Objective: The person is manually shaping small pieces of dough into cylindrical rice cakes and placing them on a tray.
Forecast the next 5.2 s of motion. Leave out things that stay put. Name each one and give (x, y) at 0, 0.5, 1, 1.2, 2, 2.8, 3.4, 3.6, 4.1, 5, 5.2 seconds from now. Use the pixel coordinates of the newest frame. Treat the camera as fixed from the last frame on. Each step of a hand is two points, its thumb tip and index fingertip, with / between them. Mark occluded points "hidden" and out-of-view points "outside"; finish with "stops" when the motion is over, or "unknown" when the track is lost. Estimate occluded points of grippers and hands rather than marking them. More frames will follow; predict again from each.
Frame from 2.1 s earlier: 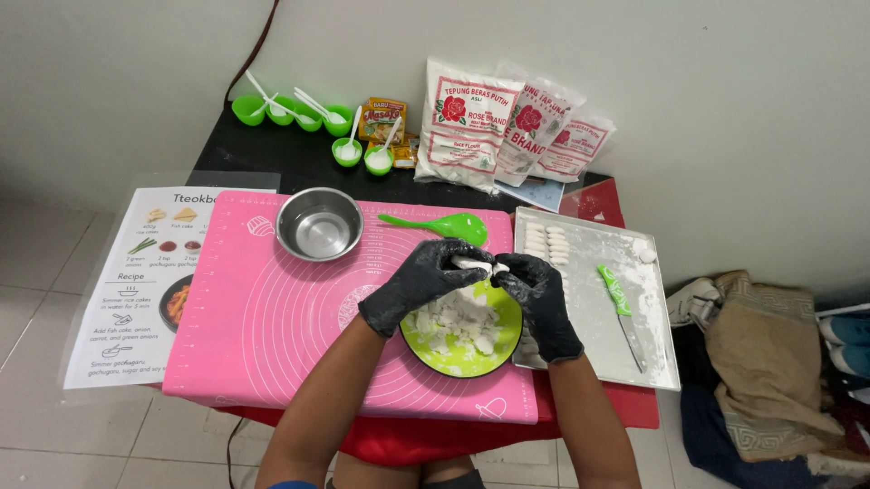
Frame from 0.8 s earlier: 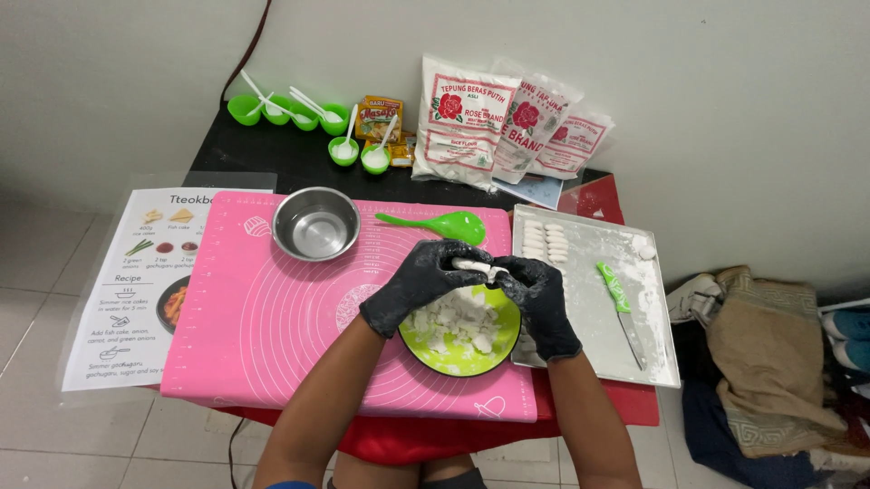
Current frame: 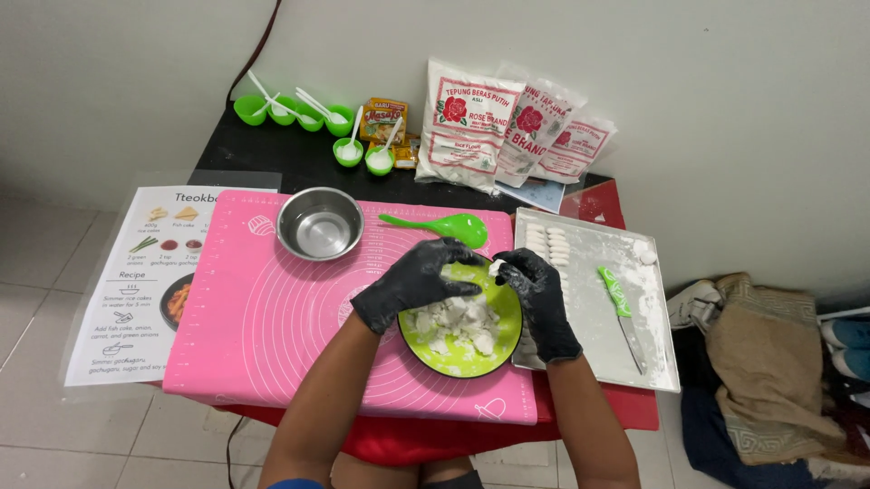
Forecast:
small white dough piece: (495, 269) (492, 262) (496, 266) (508, 258) hidden (462, 238) hidden hidden hidden hidden hidden
left hand: (480, 292)/(482, 260) (490, 271)/(489, 256) (483, 274)/(484, 257) (475, 270)/(480, 258) (493, 282)/(492, 262) (461, 233)/(474, 239) (467, 241)/(465, 266) (464, 240)/(473, 251) (455, 233)/(467, 229) (448, 228)/(461, 214) (445, 228)/(460, 219)
right hand: (498, 264)/(501, 252) (487, 263)/(493, 252) (500, 263)/(502, 255) (508, 257)/(510, 246) (486, 270)/(497, 260) (478, 274)/(480, 263) (474, 276)/(478, 266) (473, 277)/(478, 265) (474, 278)/(476, 268) (479, 307)/(476, 289) (497, 318)/(489, 294)

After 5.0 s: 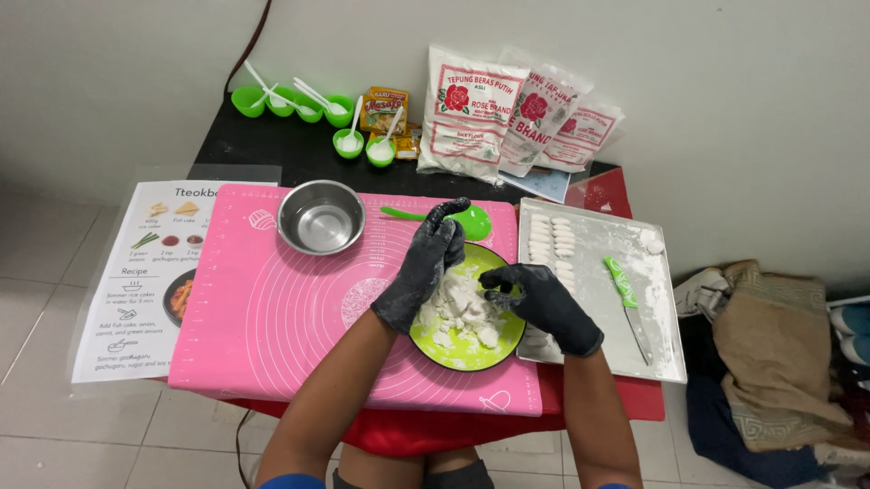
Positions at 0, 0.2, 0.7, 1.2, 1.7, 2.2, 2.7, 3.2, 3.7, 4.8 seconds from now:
small white dough piece: hidden hidden (442, 241) (446, 244) (454, 249) (452, 248) (458, 249) (465, 250) (487, 242) (482, 243)
left hand: (453, 220)/(466, 206) (450, 220)/(466, 210) (432, 208)/(469, 208) (440, 213)/(473, 215) (450, 215)/(484, 220) (452, 215)/(482, 211) (445, 217)/(471, 204) (450, 215)/(483, 205) (482, 238)/(485, 206) (488, 246)/(489, 239)
right hand: (485, 300)/(482, 282) (504, 311)/(495, 287) (499, 319)/(492, 294) (502, 314)/(493, 298) (470, 277)/(473, 264) (457, 260)/(465, 247) (453, 271)/(456, 248) (464, 270)/(476, 252) (484, 249)/(495, 224) (502, 246)/(503, 230)

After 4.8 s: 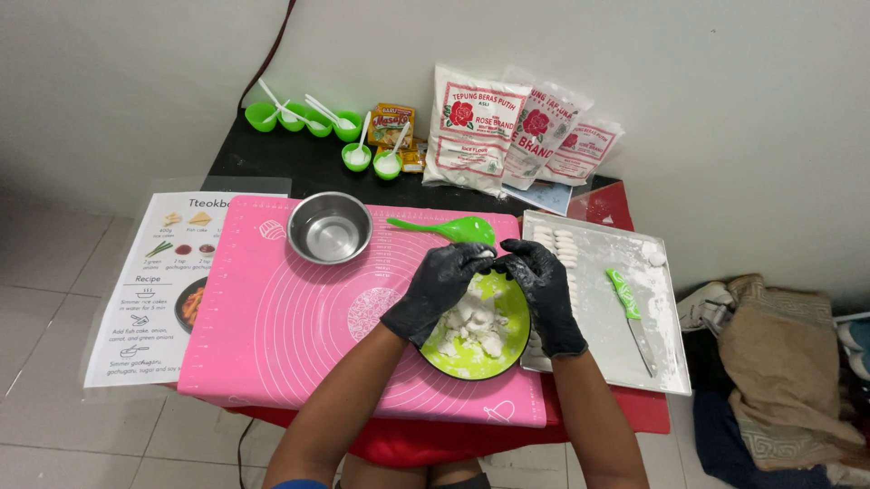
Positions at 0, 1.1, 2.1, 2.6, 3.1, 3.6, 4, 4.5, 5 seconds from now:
small white dough piece: (485, 254) hidden hidden hidden (466, 254) (468, 256) (469, 258) (473, 264) (477, 270)
left hand: (491, 258)/(492, 250) (468, 238)/(479, 251) (462, 245)/(475, 239) (466, 233)/(484, 237) (465, 237)/(488, 228) (459, 233)/(481, 237) (474, 243)/(491, 237) (480, 241)/(503, 248) (454, 230)/(490, 227)
right hand: (505, 257)/(505, 242) (495, 260)/(496, 246) (495, 259)/(495, 245) (492, 259)/(492, 246) (492, 258)/(493, 247) (493, 258)/(494, 245) (476, 272)/(489, 250) (473, 275)/(481, 255) (473, 277)/(484, 258)

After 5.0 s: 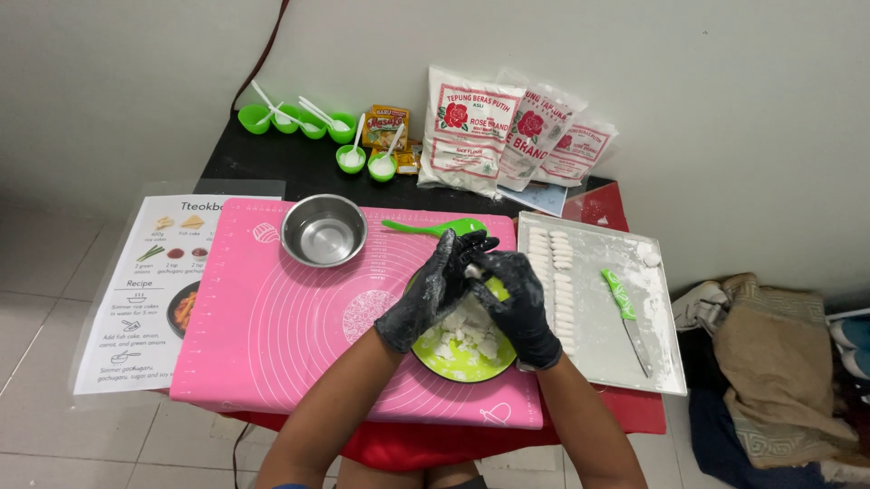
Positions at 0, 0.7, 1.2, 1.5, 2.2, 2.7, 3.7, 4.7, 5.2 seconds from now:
small white dough piece: (472, 272) hidden hidden hidden (507, 253) (481, 255) (465, 258) (474, 263) (479, 265)
left hand: (449, 232)/(484, 229) (448, 235)/(484, 234) (468, 249)/(476, 224) (481, 245)/(483, 221) (470, 242)/(494, 234) (483, 250)/(491, 243) (464, 240)/(485, 242) (446, 229)/(486, 230) (463, 235)/(486, 223)
right hand: (468, 279)/(479, 260) (463, 292)/(465, 276) (459, 294)/(466, 273) (460, 289)/(468, 271) (497, 259)/(510, 242) (482, 275)/(499, 242) (489, 266)/(500, 238) (462, 288)/(465, 276) (481, 274)/(485, 259)

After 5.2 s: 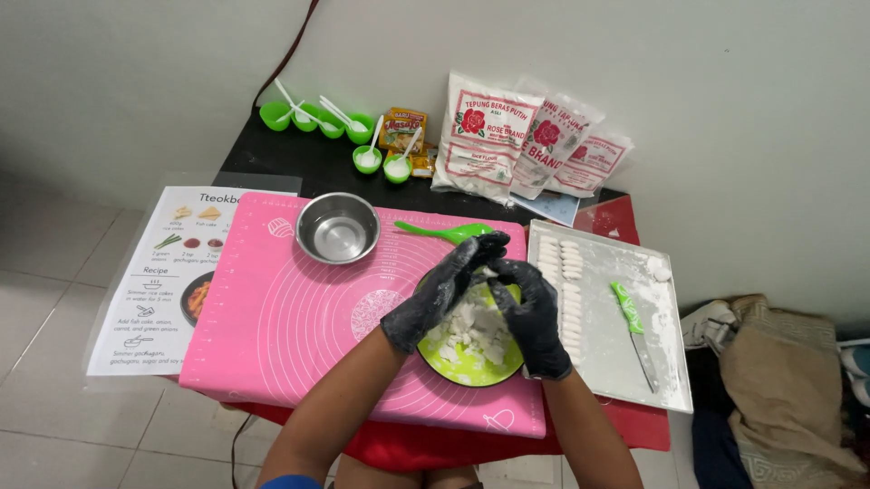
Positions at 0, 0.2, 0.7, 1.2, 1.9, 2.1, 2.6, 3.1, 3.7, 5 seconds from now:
small white dough piece: (488, 272) (503, 263) (499, 271) (488, 266) (473, 259) (481, 267) (509, 259) (490, 251) hidden hidden
left hand: (474, 240)/(497, 230) (508, 267)/(509, 236) (509, 279)/(508, 258) (470, 251)/(474, 267) (468, 238)/(494, 244) (478, 247)/(502, 242) (507, 272)/(508, 237) (499, 255)/(502, 237) (482, 251)/(488, 269) (445, 239)/(482, 222)
right hand: (489, 280)/(495, 266) (506, 266)/(506, 248) (508, 269)/(513, 255) (519, 265)/(514, 254) (488, 276)/(500, 259) (481, 283)/(492, 264) (509, 266)/(517, 249) (515, 264)/(511, 253) (512, 263)/(508, 254) (457, 259)/(479, 203)

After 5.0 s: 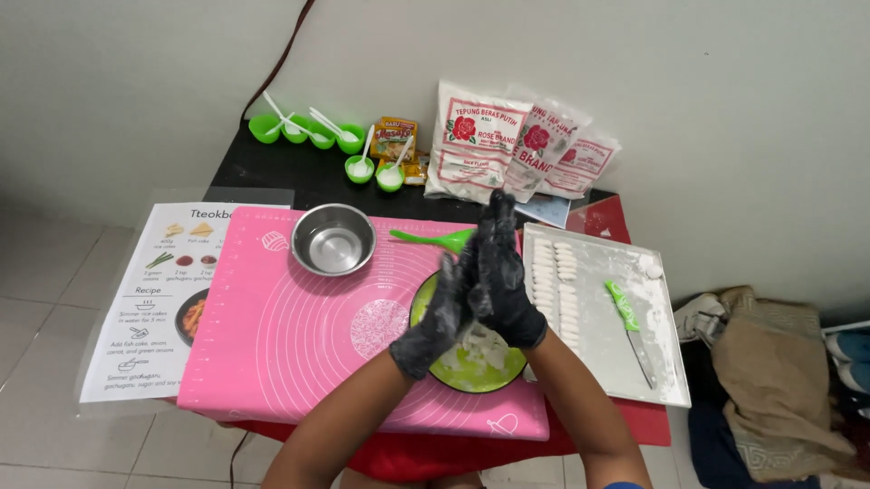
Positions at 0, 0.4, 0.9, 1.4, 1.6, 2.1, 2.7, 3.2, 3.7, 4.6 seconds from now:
left hand: (447, 247)/(482, 229) (430, 250)/(475, 231) (463, 264)/(459, 237) (429, 328)/(438, 245) (412, 262)/(455, 213) (432, 246)/(455, 237) (425, 232)/(477, 231) (426, 227)/(481, 226) (432, 232)/(485, 232) (433, 234)/(487, 238)
right hand: (462, 267)/(481, 211) (460, 261)/(481, 207) (428, 341)/(423, 277) (455, 270)/(454, 222) (431, 303)/(443, 236) (443, 272)/(456, 219) (458, 315)/(454, 269) (436, 293)/(451, 226) (464, 262)/(470, 221) (437, 303)/(440, 244)

